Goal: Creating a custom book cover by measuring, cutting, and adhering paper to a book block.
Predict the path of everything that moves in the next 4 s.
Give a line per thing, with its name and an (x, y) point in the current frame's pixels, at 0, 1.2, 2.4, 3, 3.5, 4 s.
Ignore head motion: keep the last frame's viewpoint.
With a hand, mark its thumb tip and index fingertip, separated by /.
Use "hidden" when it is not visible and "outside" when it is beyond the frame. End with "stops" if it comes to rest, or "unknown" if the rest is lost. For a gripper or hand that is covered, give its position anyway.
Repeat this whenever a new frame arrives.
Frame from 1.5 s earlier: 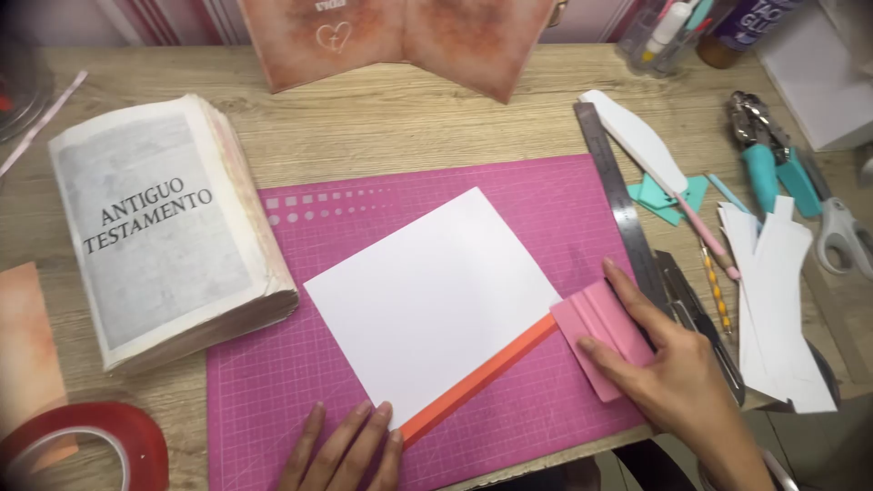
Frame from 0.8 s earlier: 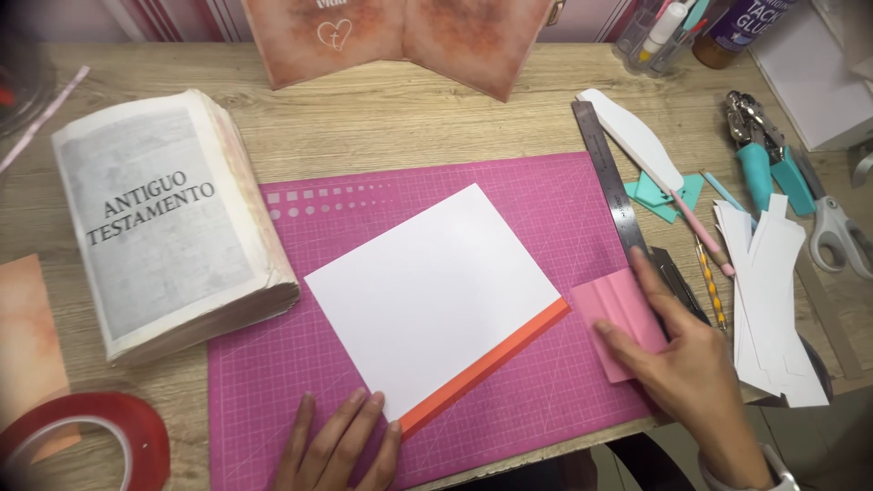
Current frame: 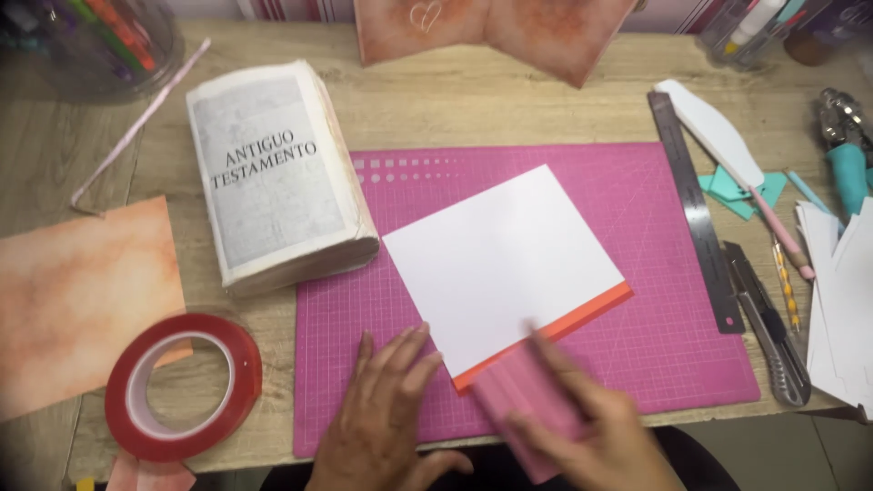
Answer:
white and peach title sheet with taped edge: (505, 273) (514, 279) (642, 299) (573, 270) (469, 315) (468, 311)
pink plastic scraper: (529, 406) (678, 346) (681, 339) stops
left hand: (477, 464)/(436, 357) (395, 311)/(389, 283) (602, 317)/(573, 314) (493, 293)/(444, 178) (427, 316)/(400, 252) (423, 318)/(387, 247)
right hand: (512, 423)/(529, 320) (648, 370)/(696, 324) (617, 368)/(720, 322) (713, 423)/(729, 309) (715, 319)/(738, 299) (718, 300)/(748, 260)

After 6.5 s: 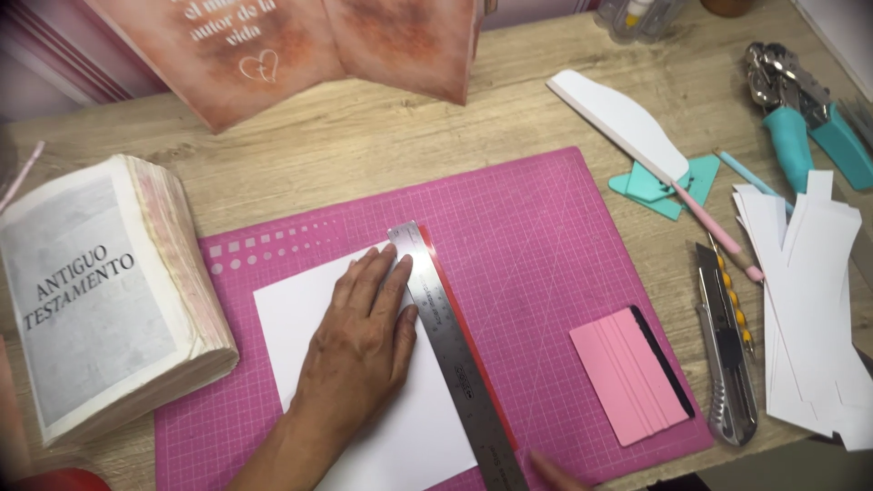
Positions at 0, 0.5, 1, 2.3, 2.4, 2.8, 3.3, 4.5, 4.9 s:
white and peach title sheet with taped edge: (404, 398) (404, 412) (405, 412) (414, 403) (414, 403) (414, 404) (413, 408) (396, 453) (364, 460)
steel ruler: (464, 371) (465, 372) (466, 372) (465, 368) (465, 368) (465, 368) (467, 369) (475, 408) outside
left hand: (413, 308)/(408, 259) (434, 328)/(410, 256) (435, 328)/(410, 257) (437, 328)/(422, 260) (435, 328)/(422, 260) (437, 329)/(423, 260) (439, 327)/(422, 259) (491, 414)/(429, 266) (486, 427)/(428, 267)

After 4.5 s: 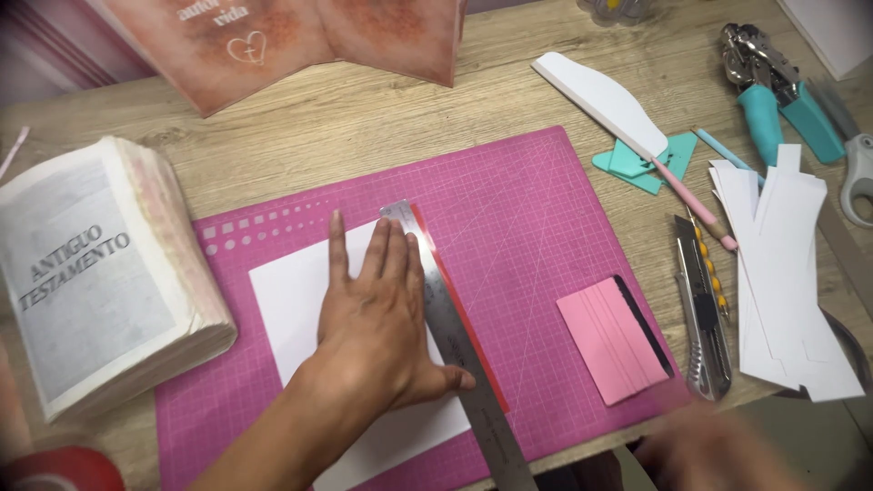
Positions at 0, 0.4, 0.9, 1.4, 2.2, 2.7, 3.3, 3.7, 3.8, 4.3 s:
white and peach title sheet with taped edge: (389, 420) (358, 427) (359, 427) (354, 439) (372, 427) (350, 393) stops
steel ruler: (461, 361) (419, 457) outside outside outside outside stops
gray utility knife: (701, 308) (692, 291) (436, 255) (424, 258) outside (587, 478) (671, 420) (690, 326) (689, 334) (695, 366)
thin red tape offcut: hidden hidden hidden hidden (456, 312) (490, 370) (425, 266) (555, 194) (580, 232) hidden
left hand: (480, 384)/(418, 244) (476, 395)/(416, 245) (461, 394)/(408, 242) (446, 375)/(408, 244) (475, 395)/(413, 236) (483, 385)/(495, 396) (503, 362)/(514, 373) (670, 146)/(665, 78) (667, 222)/(648, 66) outside
right hand: (699, 383)/(709, 364) (680, 312)/(726, 277) (440, 286)/(442, 231) (434, 281)/(429, 230) outside/(597, 487) outside/(569, 429) (657, 452)/(676, 382) (680, 354)/(706, 303) (681, 354)/(709, 310) (545, 415)/(553, 371)

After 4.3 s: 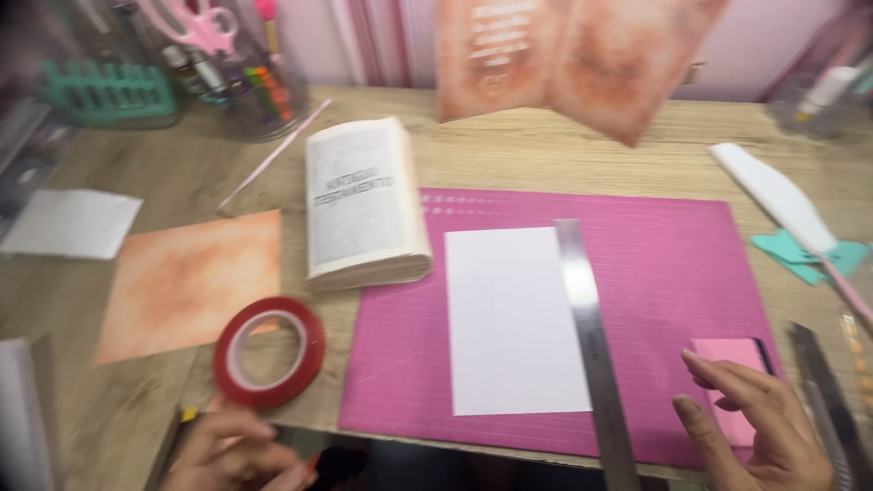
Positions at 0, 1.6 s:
steel ruler: (597, 361) (751, 381)
left hand: (291, 467)/(263, 445) (526, 280)/(505, 213)
right hand: (679, 394)/(697, 358) outside

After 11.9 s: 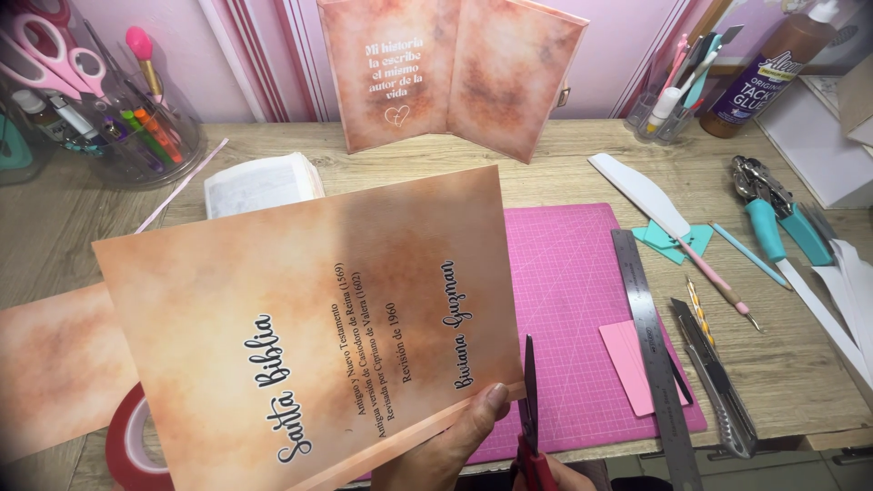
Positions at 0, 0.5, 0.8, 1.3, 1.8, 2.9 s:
white and peach title sheet with taped edge: (325, 334) (336, 333) (369, 335) (518, 324) (538, 286) (716, 298)
red-handled scissors: hidden (833, 373) (808, 361) (745, 330) (745, 330) hidden
Antiguo Testamento book block: (263, 188) (263, 188) (263, 188) (263, 188) (285, 244) (477, 261)
left hand: (499, 390)/(484, 355) (488, 396)/(482, 374) (493, 405)/(506, 405) (508, 483)/(518, 372) (241, 180)/(233, 199) (376, 253)/(343, 217)

